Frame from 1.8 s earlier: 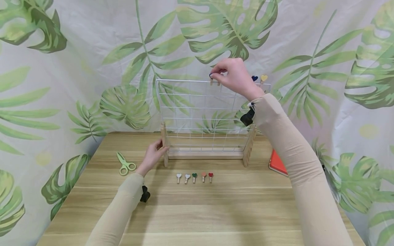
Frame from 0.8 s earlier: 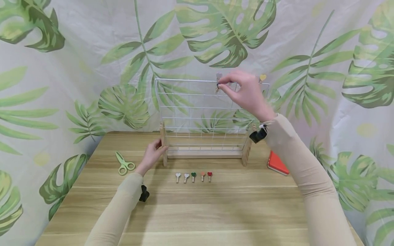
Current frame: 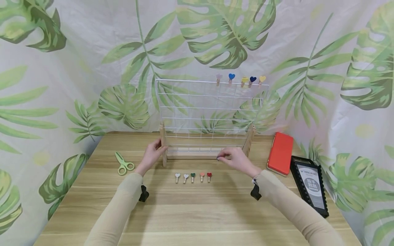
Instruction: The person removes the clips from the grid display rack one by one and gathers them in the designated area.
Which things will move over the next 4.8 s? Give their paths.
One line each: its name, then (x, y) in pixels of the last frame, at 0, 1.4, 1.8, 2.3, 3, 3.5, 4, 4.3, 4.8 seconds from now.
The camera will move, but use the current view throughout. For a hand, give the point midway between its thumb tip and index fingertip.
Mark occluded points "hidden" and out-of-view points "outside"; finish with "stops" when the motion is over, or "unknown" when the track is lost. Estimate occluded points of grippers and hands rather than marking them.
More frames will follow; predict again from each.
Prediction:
dark blue heart clip: (218, 159) (216, 177) stops
pale lilac heart clip: (219, 79) (219, 79) (219, 79) (219, 79) (219, 79) (218, 79) (218, 79) (217, 80) (221, 124)
right hand: (210, 157) (208, 172) (211, 163) (222, 101) (210, 76) (210, 77) (210, 75) (210, 78) (214, 122)

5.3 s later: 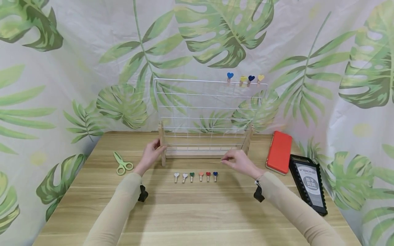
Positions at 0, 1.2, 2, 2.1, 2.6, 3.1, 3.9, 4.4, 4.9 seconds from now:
pale lilac heart clip: (222, 163) (221, 175) stops
bright blue heart clip: (230, 77) (230, 77) (230, 77) (230, 77) (230, 77) (229, 77) (230, 80) (231, 129) (228, 166)
right hand: (214, 160) (213, 171) (225, 123) (227, 111) (229, 72) (222, 75) (223, 77) (223, 126) (220, 162)

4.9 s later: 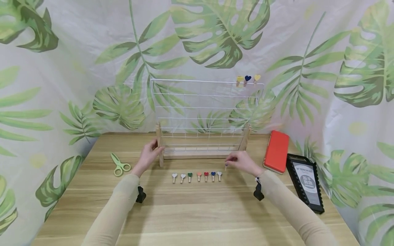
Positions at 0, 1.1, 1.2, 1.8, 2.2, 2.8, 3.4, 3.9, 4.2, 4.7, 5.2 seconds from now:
bright blue heart clip: (226, 166) (224, 175) stops
bright yellow heart clip: (239, 81) (239, 81) (239, 81) (239, 81) (239, 81) (238, 80) (239, 81) (239, 96) (238, 132) (235, 167) (232, 175)
right hand: (218, 162) (216, 170) (217, 170) (225, 137) (240, 84) (230, 78) (232, 77) (233, 95) (231, 130) (227, 164) (223, 170)

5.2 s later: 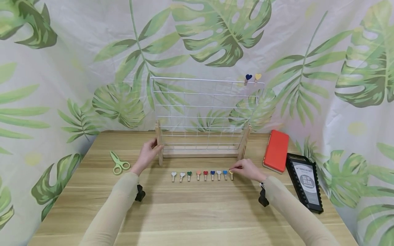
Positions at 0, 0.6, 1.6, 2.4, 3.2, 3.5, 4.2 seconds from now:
navy heart clip: (248, 78) (248, 78) (248, 78) (247, 79) (250, 76) (251, 94) (239, 167)
right hand: (222, 169) (222, 168) (248, 79) (240, 77) (243, 73) (243, 92) (231, 164)

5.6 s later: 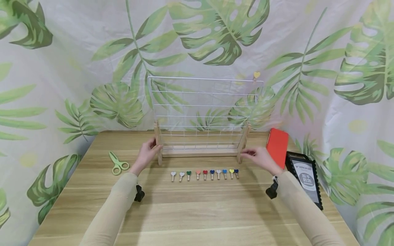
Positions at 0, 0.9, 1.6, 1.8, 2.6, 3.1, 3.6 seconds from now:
pale yellow heart clip: (256, 76) (256, 76) (255, 78) (255, 79) (252, 116) (243, 165) (242, 172)
right hand: (233, 153) (249, 73) (248, 77) (249, 76) (244, 115) (236, 160) (233, 167)

